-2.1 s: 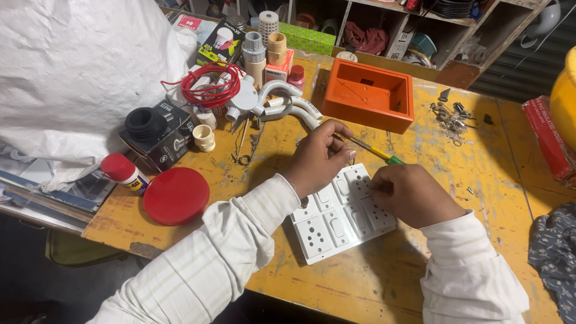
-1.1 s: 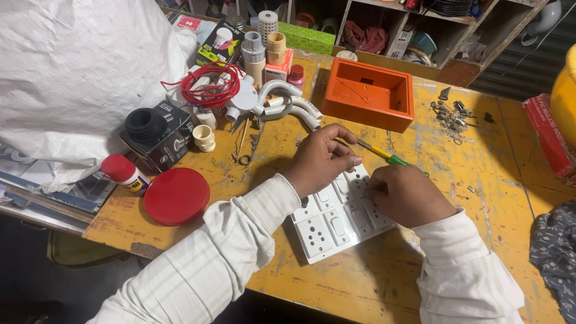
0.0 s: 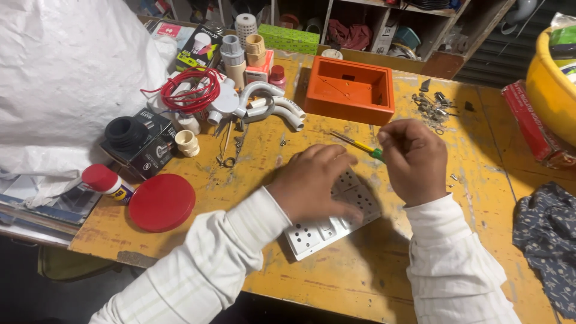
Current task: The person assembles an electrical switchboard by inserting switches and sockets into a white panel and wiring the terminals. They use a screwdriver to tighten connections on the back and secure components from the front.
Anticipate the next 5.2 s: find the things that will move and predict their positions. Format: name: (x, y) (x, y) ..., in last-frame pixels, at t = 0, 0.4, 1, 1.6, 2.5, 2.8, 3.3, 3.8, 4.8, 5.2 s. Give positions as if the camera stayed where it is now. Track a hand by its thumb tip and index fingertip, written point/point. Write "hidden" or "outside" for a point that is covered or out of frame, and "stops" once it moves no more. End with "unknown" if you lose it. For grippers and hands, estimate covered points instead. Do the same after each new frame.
white switchboard panel: (328, 208) (322, 206) (326, 195) (317, 158) (323, 166) (323, 166) (323, 168) (322, 171) (324, 170) (330, 180)
left hand: (358, 217)/(353, 160) (350, 242)/(351, 181) (354, 225)/(352, 166) (319, 129)/(339, 127) (302, 122)/(337, 131) (305, 120)/(346, 127) (303, 128)/(349, 135) (306, 124)/(349, 132) (305, 130)/(336, 135) (321, 140)/(339, 143)
right hand: (382, 134)/(384, 135) (406, 124)/(407, 127) (411, 122)/(412, 125) (399, 127)/(398, 126) (377, 142)/(375, 139) (378, 140)/(376, 138) (373, 138)/(376, 136) (371, 143)/(374, 141) (379, 139)/(381, 137) (377, 146)/(380, 143)

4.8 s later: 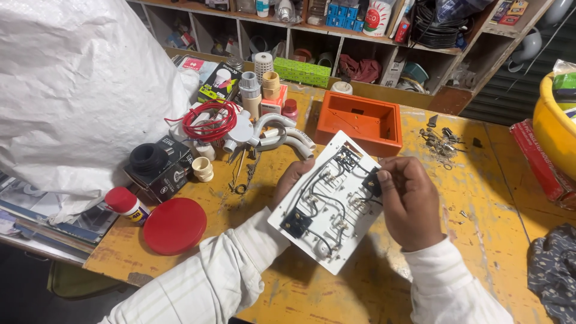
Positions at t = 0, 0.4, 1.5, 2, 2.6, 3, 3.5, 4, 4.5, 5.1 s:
white switchboard panel: (329, 201) (335, 211) (331, 226) (333, 228) (332, 225) (334, 221) (334, 221) stops
left hand: (312, 162)/(341, 168) (327, 173)/(344, 176) (339, 192)/(345, 181) (337, 193)/(342, 180) (335, 191)/(334, 174) (335, 187)/(333, 171) (334, 186)/(332, 170) (331, 188)/(330, 172) (333, 192)/(332, 173) (333, 194)/(331, 173)
right hand: (383, 174)/(384, 172) (381, 181)/(384, 178) (364, 190)/(367, 187) (363, 192)/(365, 188) (390, 166)/(388, 169) (399, 172)/(394, 174) (391, 169)/(376, 179) (361, 198)/(354, 191) (362, 204)/(356, 193) (361, 204)/(354, 195)

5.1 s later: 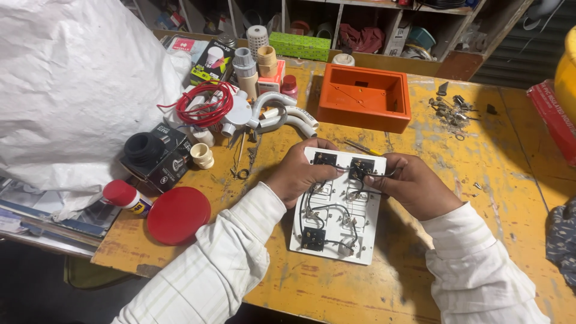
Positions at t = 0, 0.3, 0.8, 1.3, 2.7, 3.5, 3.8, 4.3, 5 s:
white switchboard panel: (338, 205) (338, 209) (335, 207) (346, 196) (346, 216) (344, 219) (343, 223) (345, 225) (344, 213)
left hand: (338, 173)/(335, 151) (339, 176)/(340, 154) (337, 173)/(337, 155) (319, 141)/(339, 145) (339, 166)/(346, 159) (337, 166)/(343, 163) (332, 171)/(343, 166) (330, 171)/(344, 165) (332, 157)/(336, 158)
right hand: (369, 182)/(361, 173) (370, 185)/(364, 176) (368, 185)/(362, 176) (380, 174)/(373, 164) (378, 188)/(365, 174) (375, 189)/(362, 176) (373, 192)/(360, 177) (373, 193)/(360, 177) (375, 185)/(365, 171)

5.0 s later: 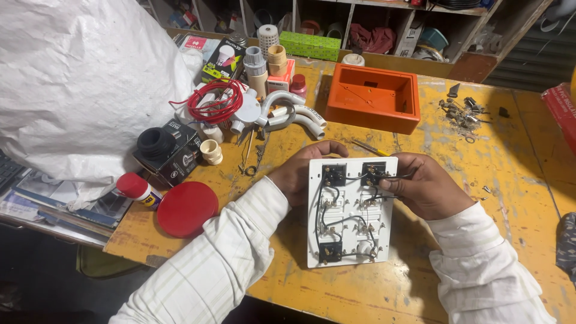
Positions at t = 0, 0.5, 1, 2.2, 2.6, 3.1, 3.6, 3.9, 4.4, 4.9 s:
white switchboard panel: (350, 212) (352, 204) (349, 203) (345, 206) (346, 204) (330, 156) (347, 209) (344, 214) (315, 188) (306, 187)
green-handled screwdriver: (387, 156) (387, 156) (387, 156) (387, 156) (387, 156) (387, 156) (387, 156) (387, 156) (387, 156) (401, 154)
left hand: (340, 155)/(344, 156) (347, 170)/(349, 146) (349, 168)/(348, 147) (342, 166)/(338, 152) (339, 165)/(340, 155) (324, 131)/(317, 114) (344, 237)/(351, 221) (339, 241)/(337, 207) (299, 211)/(300, 194) (296, 215)/(299, 190)
right hand: (383, 185)/(373, 171) (382, 178)/(372, 167) (379, 179)/(371, 169) (389, 170)/(378, 165) (428, 152)/(420, 137) (398, 173)/(392, 165) (398, 174)/(393, 167) (370, 209)/(362, 194) (347, 193)/(351, 187) (416, 171)/(424, 158)

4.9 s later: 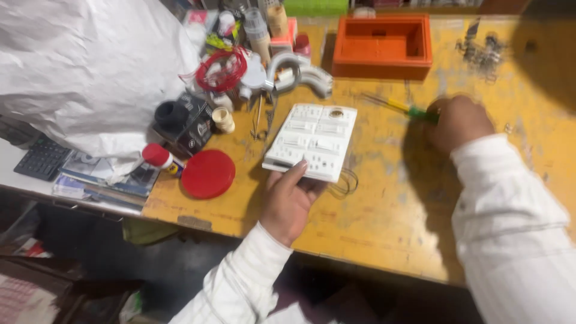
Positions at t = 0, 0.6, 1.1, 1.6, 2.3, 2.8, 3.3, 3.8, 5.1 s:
white switchboard panel: (311, 141) (333, 146) (330, 150) (333, 150) (334, 147) (337, 149) (339, 141) (339, 148) (335, 144)
green-handled screwdriver: (409, 111) (389, 118) (349, 151) (342, 153) (341, 162) (351, 154) (356, 144) (357, 146) (342, 154)
left hand: (302, 167)/(305, 145) (322, 176)/(321, 153) (324, 180)/(321, 160) (323, 181)/(321, 162) (325, 182)/(324, 166) (323, 182)/(327, 165) (325, 178)/(324, 160) (325, 180)/(326, 164) (322, 177)/(324, 161)
right hand: (425, 126)/(432, 112) (416, 92)/(456, 62) (364, 144)/(397, 115) (368, 143)/(388, 118) (368, 147)/(386, 134) (378, 141)/(405, 123) (393, 128)/(411, 124) (390, 120)/(407, 111) (358, 150)/(385, 125)

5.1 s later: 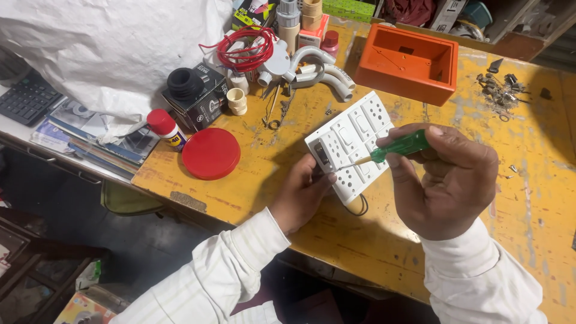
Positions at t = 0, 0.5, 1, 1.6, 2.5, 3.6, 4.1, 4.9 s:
right hand: (393, 157)/(435, 135) (393, 158)/(435, 136) (387, 158)/(428, 141) (417, 132)/(445, 129) (376, 159)/(408, 151) (408, 151)/(433, 147) (406, 154)/(433, 153) (406, 149)/(438, 156)

